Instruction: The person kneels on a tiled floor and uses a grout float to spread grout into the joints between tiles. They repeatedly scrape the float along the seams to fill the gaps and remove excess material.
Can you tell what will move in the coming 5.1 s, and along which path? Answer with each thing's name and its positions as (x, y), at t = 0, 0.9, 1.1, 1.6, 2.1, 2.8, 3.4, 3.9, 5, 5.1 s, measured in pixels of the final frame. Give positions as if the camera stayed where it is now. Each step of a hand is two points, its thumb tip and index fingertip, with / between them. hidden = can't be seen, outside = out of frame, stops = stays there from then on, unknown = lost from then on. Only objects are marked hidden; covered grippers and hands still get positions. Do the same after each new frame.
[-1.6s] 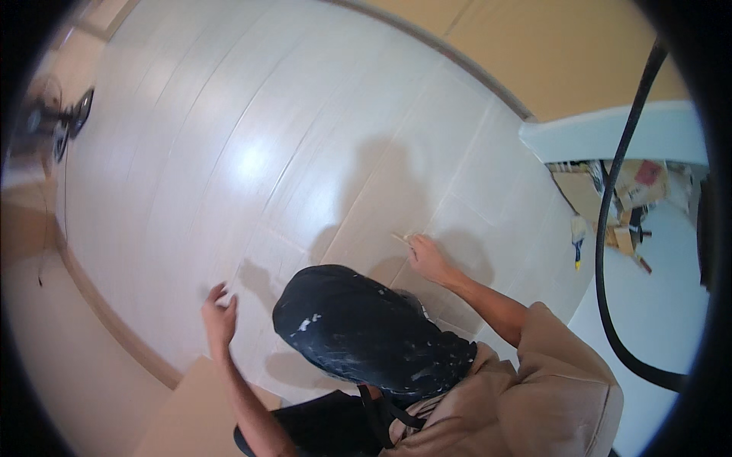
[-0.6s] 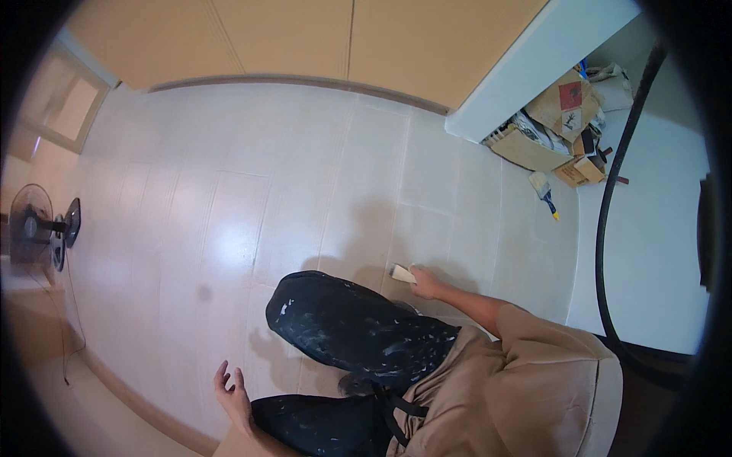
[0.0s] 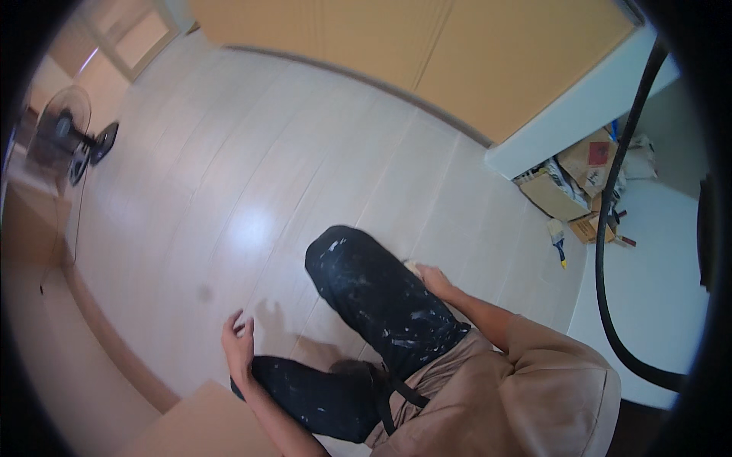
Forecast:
cream hand scraper with metal blade: (415, 271) (356, 229) (379, 219) (411, 206) (465, 193) (396, 302) (552, 200) (444, 307) (407, 285) (404, 292)
left hand: (250, 320)/(241, 312) outside (230, 453)/(230, 450) (211, 364)/(201, 362) (289, 153)/(296, 140) (433, 157)/(424, 151) (288, 161)/(281, 148) (303, 167)/(291, 153) (404, 279)/(391, 296) (399, 288)/(386, 304)
right hand: (415, 274)/(416, 270) (360, 231)/(359, 226) (380, 223)/(380, 219) (410, 211)/(411, 205) (464, 199)/(469, 197) (406, 292)/(394, 294) (549, 197)/(549, 201) (448, 296)/(437, 301) (423, 281)/(411, 276) (416, 287)/(404, 283)

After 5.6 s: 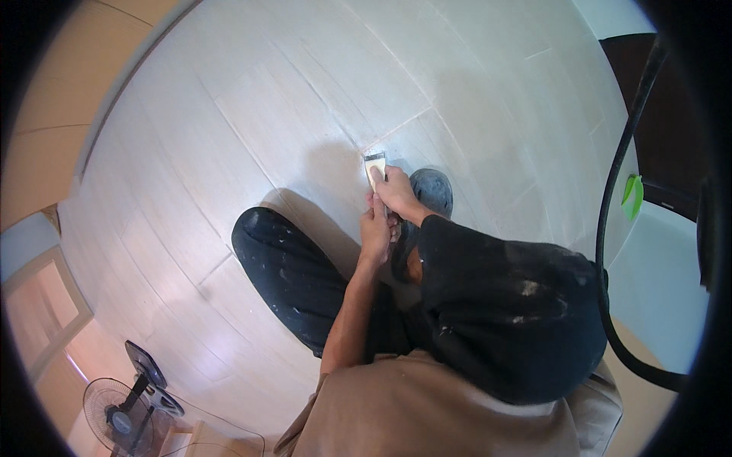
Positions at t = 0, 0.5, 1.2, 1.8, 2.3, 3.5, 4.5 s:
cream hand scraper with metal blade: (377, 181) (371, 179) (372, 173) (374, 173) (366, 160) (347, 133) (345, 112)
left hand: (376, 193)/(391, 210) (367, 195)/(385, 213) (368, 195)/(386, 213) (370, 196)/(390, 215) (364, 184)/(385, 203) (341, 154)/(364, 175) (341, 135)/(363, 154)
right hand: (372, 167)/(372, 181) (365, 168)/(367, 185) (369, 167)/(370, 186) (366, 165)/(372, 181) (362, 154)/(368, 170) (341, 127)/(350, 140) (339, 109)/(349, 124)

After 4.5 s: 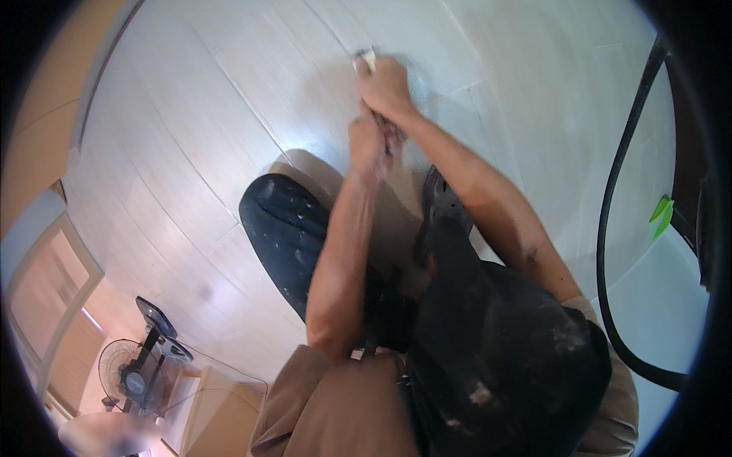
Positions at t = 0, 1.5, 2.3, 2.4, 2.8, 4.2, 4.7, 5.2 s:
cream hand scraper with metal blade: (368, 69) (349, 35) (351, 36) (351, 41) (325, 0) outside outside outside
left hand: (361, 98)/(387, 123) (345, 68)/(377, 84) (340, 63)/(370, 79) (342, 63)/(372, 80) (319, 31)/(349, 40) (284, 7)/(307, 13) outside outside
right hand: (361, 64)/(372, 82) (340, 31)/(350, 53) (338, 26)/(353, 47) (339, 26)/(352, 47) (318, 3)/(331, 21) outside/(301, 2) outside outside

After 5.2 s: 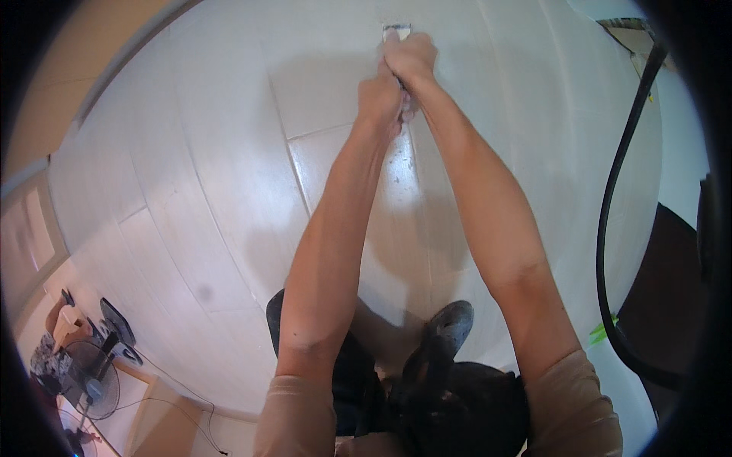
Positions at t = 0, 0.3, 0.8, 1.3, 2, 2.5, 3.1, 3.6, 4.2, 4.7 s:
cream hand scraper with metal blade: (397, 39) (401, 43) (390, 8) outside (428, 240) (431, 262) (439, 259) (435, 154) (426, 126) outside
left hand: (387, 63)/(411, 83) (386, 68)/(408, 91) (379, 30)/(400, 53) (366, 7)/(387, 26) (424, 264)/(432, 264) (424, 284)/(432, 287) (430, 276)/(443, 294) (428, 193)/(443, 219) (417, 140)/(433, 164) (370, 9)/(386, 37)
right hand: (391, 40)/(401, 55) (391, 45)/(402, 56) (383, 14)/(396, 23) outside (432, 243)/(419, 253) (429, 256)/(426, 271) (437, 250)/(433, 266) (430, 160)/(431, 177) (418, 114)/(418, 134) (376, 1)/(390, 7)

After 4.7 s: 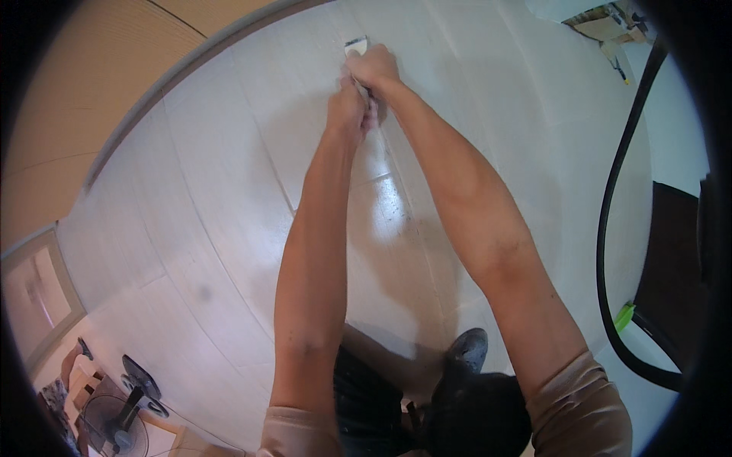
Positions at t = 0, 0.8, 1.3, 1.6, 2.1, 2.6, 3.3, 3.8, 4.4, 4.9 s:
cream hand scraper with metal blade: (358, 53) (385, 77) (396, 81) (410, 90) (419, 85) (425, 67) (405, 21) (406, 29) outside (412, 17)
left hand: (346, 73)/(365, 100) (258, 263)/(246, 251) (246, 248)/(240, 245) (210, 211)/(209, 207) (418, 85)/(433, 103) (421, 73)/(433, 95) (405, 26)/(419, 47) (403, 29)/(418, 48) outside/(416, 16) (410, 19)/(418, 37)
right hand: (351, 60)/(366, 62) (371, 68)/(379, 89) (387, 61)/(384, 64) (413, 62)/(400, 71) (414, 73)/(412, 82) (418, 58)/(421, 75) (400, 19)/(409, 36) (398, 22)/(406, 36) outside/(406, 4) (405, 10)/(414, 23)

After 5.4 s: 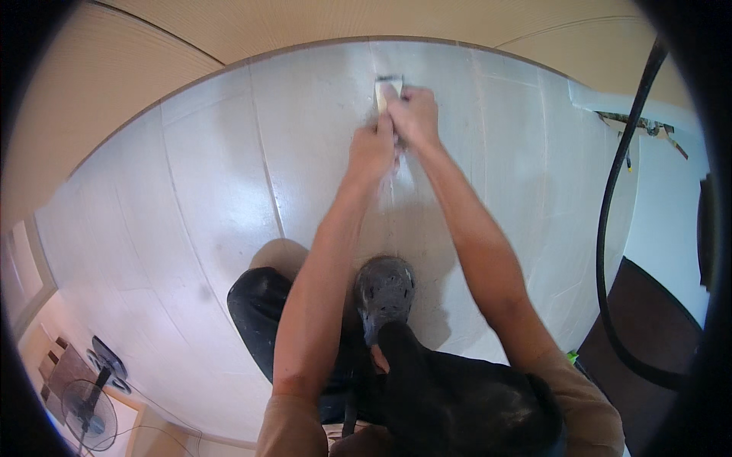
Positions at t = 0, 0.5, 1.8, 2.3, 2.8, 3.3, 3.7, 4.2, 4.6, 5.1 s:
cream hand scraper with metal blade: (389, 101) (382, 83) (458, 163) (513, 263) (398, 398) (376, 381) (371, 394) (349, 402) (367, 409) (346, 351)
left hand: (383, 115)/(395, 142) (379, 79)/(391, 106) (199, 300)/(186, 288) (198, 290)/(184, 279) (195, 268)/(181, 257) (171, 258)/(163, 243) (477, 250)/(489, 251) (465, 330)/(487, 343) (473, 332)/(495, 346) (368, 382)/(373, 364)
right hand: (384, 94)/(389, 114) (377, 63)/(390, 78) (446, 161)/(450, 153) (511, 272)/(518, 257) (392, 407)/(404, 403) (369, 382)/(378, 382) (361, 390)/(370, 393) (343, 395)/(357, 396) (359, 407)/(363, 410) (345, 358)/(354, 343)

